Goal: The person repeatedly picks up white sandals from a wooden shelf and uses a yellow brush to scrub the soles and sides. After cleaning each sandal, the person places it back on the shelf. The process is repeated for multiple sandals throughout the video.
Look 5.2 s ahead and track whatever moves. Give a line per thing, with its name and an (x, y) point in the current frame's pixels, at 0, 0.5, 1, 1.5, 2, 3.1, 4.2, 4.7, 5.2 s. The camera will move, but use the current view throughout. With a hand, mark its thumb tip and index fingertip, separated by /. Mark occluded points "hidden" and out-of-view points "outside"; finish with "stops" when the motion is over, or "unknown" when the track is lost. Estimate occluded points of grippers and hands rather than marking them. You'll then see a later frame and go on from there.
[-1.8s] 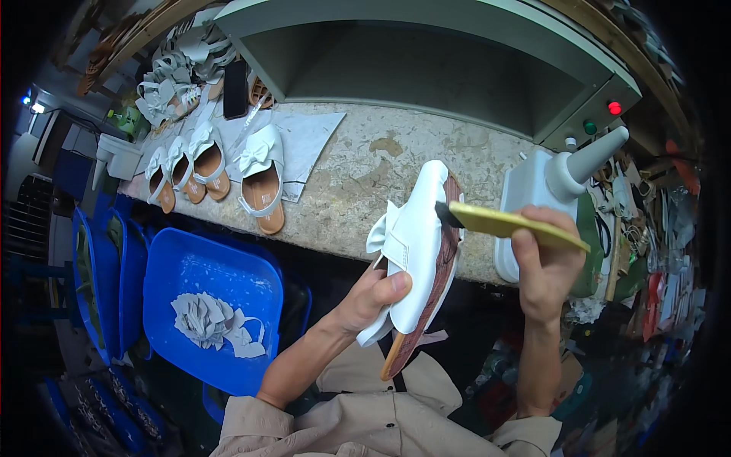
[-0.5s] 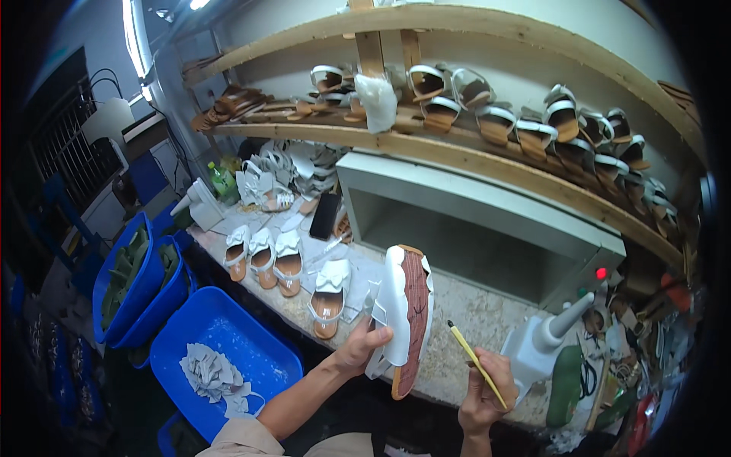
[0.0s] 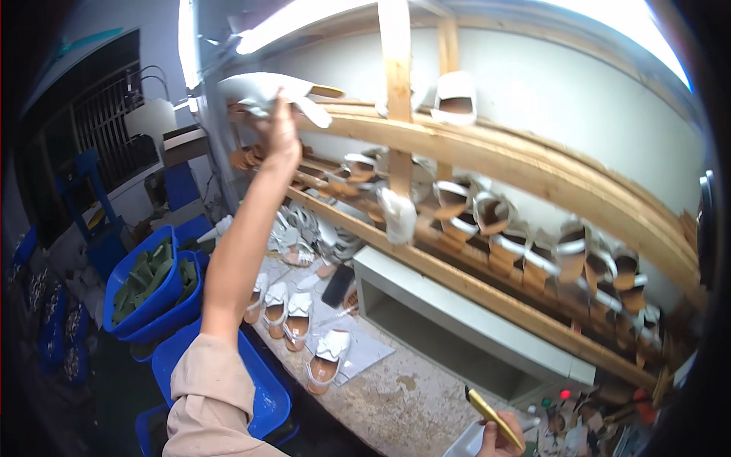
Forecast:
white bow sandal: (278, 97) (356, 65) (369, 85) hidden hidden hidden hidden hidden hidden
white bow sandal: (458, 231) (458, 231) (458, 231) (458, 231) (500, 257) (367, 453) (375, 450) outside (391, 456)
yellow brush: (493, 417) (505, 387) (505, 419) outside outside outside outside outside outside
left hand: (282, 91)/(268, 90) (369, 68)/(338, 54) (375, 75)/(343, 58) (474, 231)/(473, 204) (461, 294)/(470, 289) (359, 442)/(382, 453) (372, 455)/(386, 447) outside outside/(407, 456)
right hand: (490, 423)/(495, 414) (512, 399)/(516, 388) (503, 425)/(511, 413) outside outside outside outside outside outside

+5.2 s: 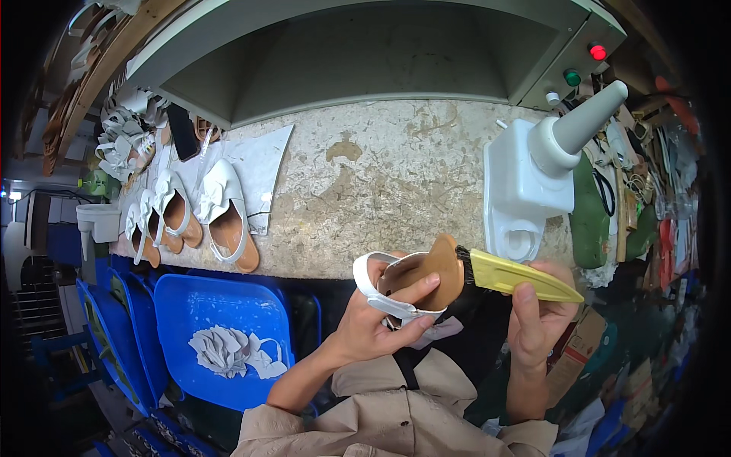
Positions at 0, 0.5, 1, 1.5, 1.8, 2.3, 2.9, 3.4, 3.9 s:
white bow sandal: (413, 283) (415, 295) (413, 304) (410, 309) (405, 309) (404, 297) (404, 298) (402, 292) (396, 287)
yellow brush: (520, 278) (507, 305) (494, 321) (512, 287) (498, 279) (472, 314) (473, 319) (454, 344) (563, 274)
left hand: (429, 321)/(438, 277) (426, 331)/(435, 280) (423, 334)/(433, 281) (417, 339)/(429, 285) (412, 330)/(421, 275) (409, 310)/(409, 258) (400, 303)/(408, 259) (391, 292)/(405, 263) (360, 296)/(396, 268)
right hand: (519, 290)/(533, 267) (501, 310)/(516, 308) (498, 333)/(496, 328) (510, 293)/(520, 274) (495, 292)/(514, 273) (462, 317)/(479, 308) (459, 317)/(479, 310) (446, 359)/(456, 346) (559, 277)/(565, 268)

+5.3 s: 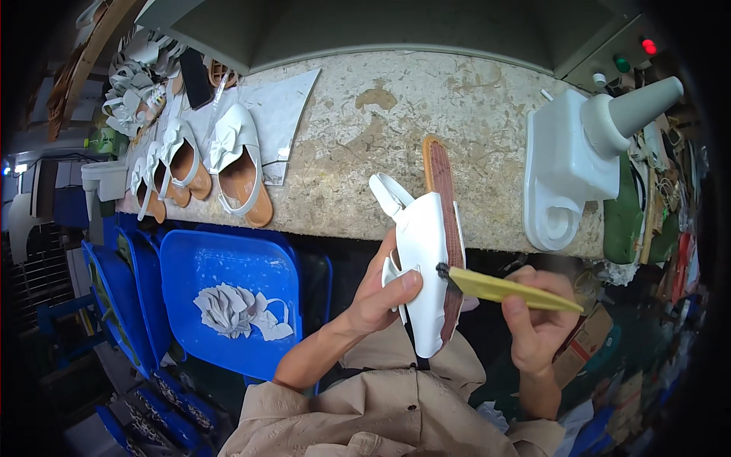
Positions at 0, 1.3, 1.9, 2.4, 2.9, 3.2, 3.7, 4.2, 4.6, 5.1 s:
white bow sandal: (427, 249) (439, 257) (436, 257) (428, 249) (415, 237) (416, 242) (422, 256) (416, 246) (460, 223) (441, 266)
yellow brush: (509, 291) (500, 360) (520, 367) (526, 322) (517, 337) (480, 341) (511, 299) (552, 328) (536, 330) (618, 294)
left hand: (419, 276)/(419, 217) (432, 238)/(444, 209) (425, 236)/(437, 204) (419, 237)/(434, 202) (412, 244)/(412, 192) (412, 260)/(414, 201) (404, 283)/(421, 216) (376, 251)/(410, 208) (415, 268)/(407, 194) (444, 286)/(437, 272)
right hand: (503, 300)/(521, 281) (494, 377)/(497, 376) (507, 367)/(526, 356) (525, 324)/(538, 302) (501, 333)/(527, 333) (472, 344)/(491, 345) (514, 304)/(521, 276) (523, 324)/(524, 315) (510, 295)/(524, 288) (613, 281)/(612, 256)

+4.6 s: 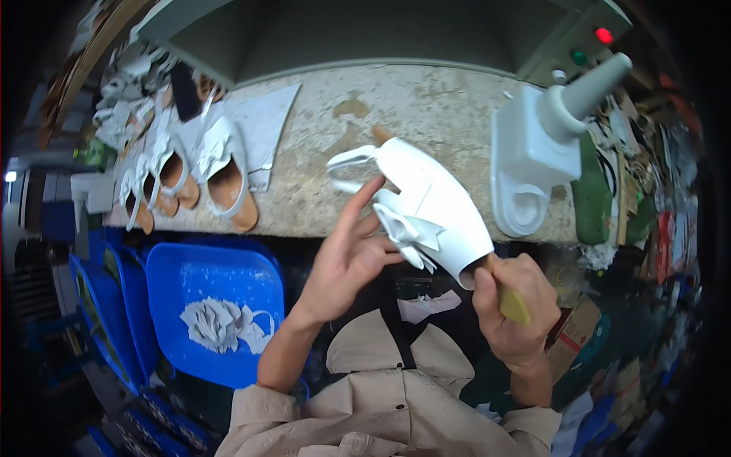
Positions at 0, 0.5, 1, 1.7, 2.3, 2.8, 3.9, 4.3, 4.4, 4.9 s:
white bow sandal: (425, 208) (410, 245) (334, 238) (427, 242) (417, 245) (432, 265) (426, 273) (421, 266) stops
yellow brush: (509, 299) (589, 261) (550, 219) (539, 251) (542, 290) (546, 321) (554, 274) (553, 249) (543, 241) (526, 329)
left hand: (387, 250)/(378, 190) (417, 267)/(404, 243) (341, 262)/(302, 195) (443, 272)/(423, 234) (421, 274)/(431, 252) (432, 300)/(441, 241) (426, 309)/(441, 266) (422, 298)/(437, 272) (421, 301)/(434, 266) (434, 309)/(419, 224)
right hand: (480, 270)/(491, 260) (581, 248)/(578, 227) (551, 227)/(548, 211) (552, 260)/(557, 229) (543, 299)/(559, 279) (567, 335)/(559, 324) (567, 279)/(566, 246) (573, 247)/(565, 219) (557, 240)/(553, 216) (522, 343)/(540, 326)

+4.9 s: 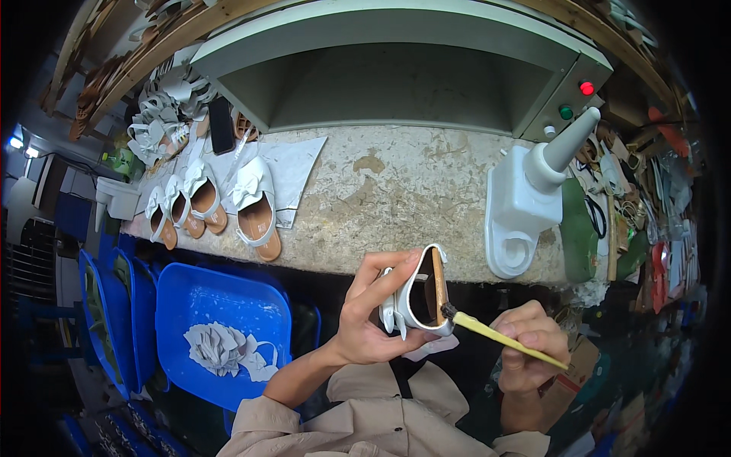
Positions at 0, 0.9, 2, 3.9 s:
yellow brush: (505, 338) (461, 365) (564, 283) (484, 317)
left hand: (431, 330)/(421, 258) (415, 321)/(403, 258) (364, 267)/(401, 258) (412, 297)/(410, 254)
right hand: (501, 350)/(517, 336) (441, 383)/(455, 374) (564, 287)/(576, 273) (480, 324)/(492, 310)

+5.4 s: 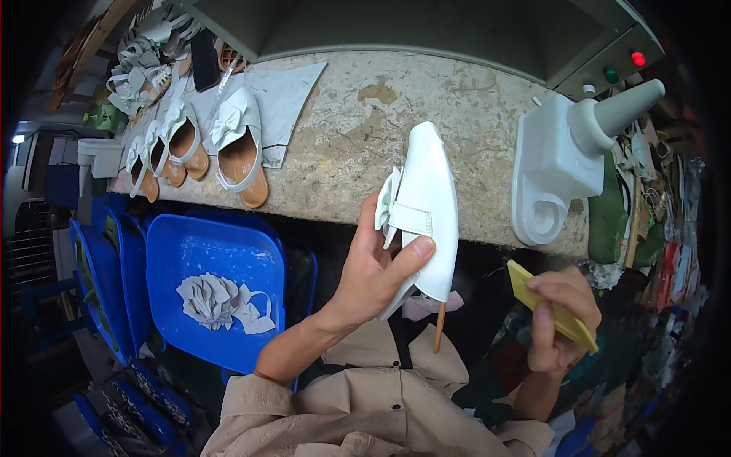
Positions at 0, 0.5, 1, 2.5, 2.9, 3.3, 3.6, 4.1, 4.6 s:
white bow sandal: (423, 223) (430, 225) (413, 220) (416, 181) (415, 170) (422, 173) (417, 168) (425, 174) (422, 179)
yellow brush: (551, 305) (504, 296) (556, 281) (528, 280) (517, 285) (529, 289) (514, 284) (525, 286) (515, 284)
left hand: (429, 241)/(400, 186) (433, 246)/(402, 184) (410, 218)/(404, 189) (425, 178)/(392, 140) (422, 158)/(388, 136) (426, 152)/(395, 136) (420, 143)/(393, 134) (421, 144)/(417, 141) (413, 147)/(428, 151)
right hand: (539, 301)/(544, 286) (502, 291)/(470, 260) (548, 296)/(556, 264) (523, 293)/(537, 272) (514, 299)/(527, 280) (522, 295)/(539, 285) (512, 293)/(522, 281) (537, 316)/(530, 298) (526, 303)/(521, 291)

